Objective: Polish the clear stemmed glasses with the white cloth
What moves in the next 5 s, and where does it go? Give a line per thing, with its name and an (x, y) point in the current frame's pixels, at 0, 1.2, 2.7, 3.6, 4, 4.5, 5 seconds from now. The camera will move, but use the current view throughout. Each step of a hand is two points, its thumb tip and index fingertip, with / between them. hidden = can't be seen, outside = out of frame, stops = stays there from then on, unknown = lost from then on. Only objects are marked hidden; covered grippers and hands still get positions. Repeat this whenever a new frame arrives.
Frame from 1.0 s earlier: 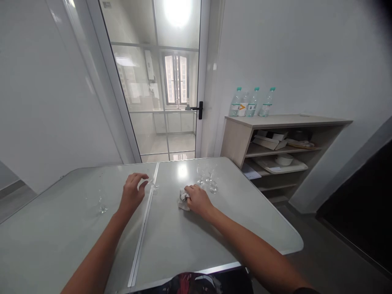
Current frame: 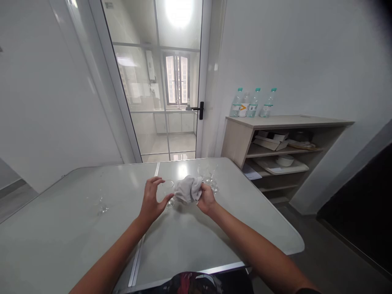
white cloth: hidden (181, 193) (188, 195) (186, 194) (188, 198) (186, 195) (185, 194)
clear stemmed glass: (168, 193) (171, 196) (179, 199) stops
left hand: (172, 193)/(165, 182) (171, 199)/(177, 183) (182, 200)/(177, 203) (178, 197)/(174, 210) (181, 206)/(178, 195) (178, 195)/(178, 208) (183, 203)/(179, 206)

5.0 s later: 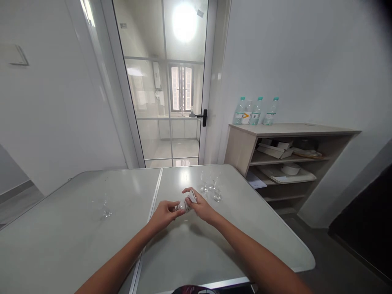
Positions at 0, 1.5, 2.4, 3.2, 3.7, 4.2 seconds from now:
white cloth: (188, 201) (185, 199) (190, 203) (188, 199) (189, 192) (192, 201)
clear stemmed glass: (180, 207) (186, 206) (189, 207) (182, 201) (182, 207) (185, 211)
left hand: (185, 210)/(182, 214) (184, 208)/(184, 218) (184, 212)/(180, 220) (179, 200)/(180, 210) (186, 211)/(179, 220) (186, 219)/(181, 225)
right hand: (185, 198)/(184, 195) (197, 186)/(188, 190) (199, 188)/(193, 193) (195, 189)/(188, 192) (181, 212)/(173, 203) (187, 197)/(186, 205)

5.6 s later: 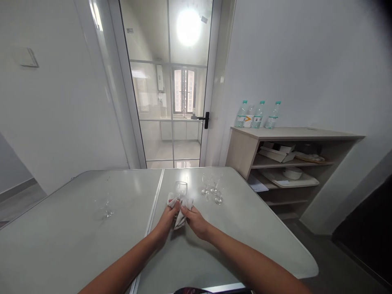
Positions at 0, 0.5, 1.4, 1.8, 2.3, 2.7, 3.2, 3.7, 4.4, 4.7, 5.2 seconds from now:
white cloth: (181, 211) (178, 226) (178, 223) (179, 236) (184, 235) (181, 222) (192, 198) (192, 204) stops
clear stemmed glass: (181, 196) (176, 209) (175, 207) (174, 207) (177, 209) (176, 205) (172, 206) (180, 219) (181, 223) stops
left hand: (180, 201)/(186, 202) (175, 198)/(175, 193) (176, 199)/(174, 194) (173, 199)/(175, 193) (175, 202)/(177, 195) (177, 199)/(176, 194) (176, 206)/(171, 197) (184, 226)/(186, 217) (187, 229)/(190, 220) stops
right hand: (183, 204)/(176, 204) (177, 218)/(179, 225) (177, 216)/(181, 214) (178, 214)/(175, 226) (180, 214)/(177, 223) (179, 213)/(181, 214) (196, 190)/(192, 197) (185, 204)/(189, 203) (184, 208)/(184, 207) stops

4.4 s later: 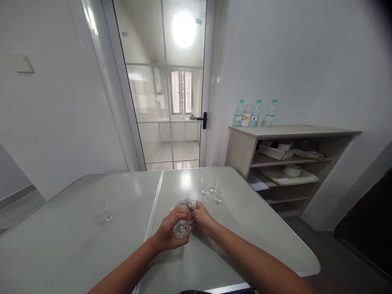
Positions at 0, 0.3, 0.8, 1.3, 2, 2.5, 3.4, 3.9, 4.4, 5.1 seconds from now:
white cloth: (189, 206) (190, 204) (190, 204) (191, 207) (182, 208) (194, 213) (216, 216) hidden hidden (190, 214)
clear stemmed glass: (181, 225) (182, 225) (182, 225) (179, 216) (170, 206) (176, 208) (204, 194) hidden hidden (209, 192)
left hand: (187, 231)/(190, 222) (187, 230)/(189, 221) (189, 232)/(190, 222) (185, 220)/(184, 210) (170, 197)/(164, 194) (182, 205)/(173, 196) (184, 207)/(177, 197) (184, 208)/(179, 202) (184, 208)/(180, 204) (183, 205)/(180, 211)
right hand: (184, 210)/(185, 209) (186, 210)/(186, 207) (186, 212)/(186, 208) (189, 200)/(191, 202) (189, 216)/(180, 210) (182, 233)/(178, 226) (200, 224)/(198, 206) unknown

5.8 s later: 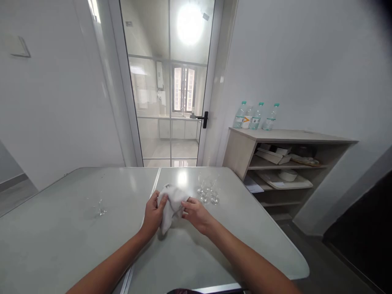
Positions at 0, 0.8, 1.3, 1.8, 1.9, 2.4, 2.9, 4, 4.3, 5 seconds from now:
white cloth: (171, 205) (180, 212) (178, 217) (179, 213) (179, 212) (183, 197) (181, 207) (184, 208) stops
clear stemmed glass: (98, 205) (97, 196) (97, 191) (119, 182) (132, 184) (169, 203) (168, 206) (178, 211) stops
left hand: (168, 196)/(164, 203) (112, 176)/(98, 172) (111, 188)/(91, 182) (128, 181)/(113, 175) (141, 184)/(132, 174) (174, 208)/(175, 195) (175, 209)/(181, 197) (181, 219)/(181, 209) (182, 219)/(180, 212) (181, 217)/(179, 204)
right hand: (183, 200)/(178, 200) (188, 195)/(187, 199) (186, 197)/(187, 201) (188, 194)/(187, 198) (189, 193)/(187, 198) (180, 210)/(175, 208) (176, 212)/(175, 196) (187, 199)/(182, 187) (186, 197)/(181, 192) (186, 195)/(183, 196)

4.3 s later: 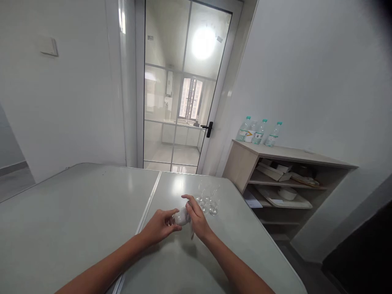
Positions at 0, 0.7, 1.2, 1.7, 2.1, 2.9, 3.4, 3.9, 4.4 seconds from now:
left hand: (181, 226)/(179, 218) (179, 223)/(178, 210) (179, 223)/(177, 218) (180, 216)/(172, 228) (175, 221)/(176, 210) (170, 212)/(166, 222) (179, 221)/(175, 220) (177, 223)/(177, 211) (179, 220)/(175, 222)
right hand: (188, 203)/(183, 198) (187, 201)/(184, 202) (185, 204)/(182, 202) (183, 210)/(180, 205) (181, 210)/(178, 200) (179, 230)/(173, 210) (186, 203)/(179, 202) (184, 204)/(178, 205) (180, 216)/(175, 206)

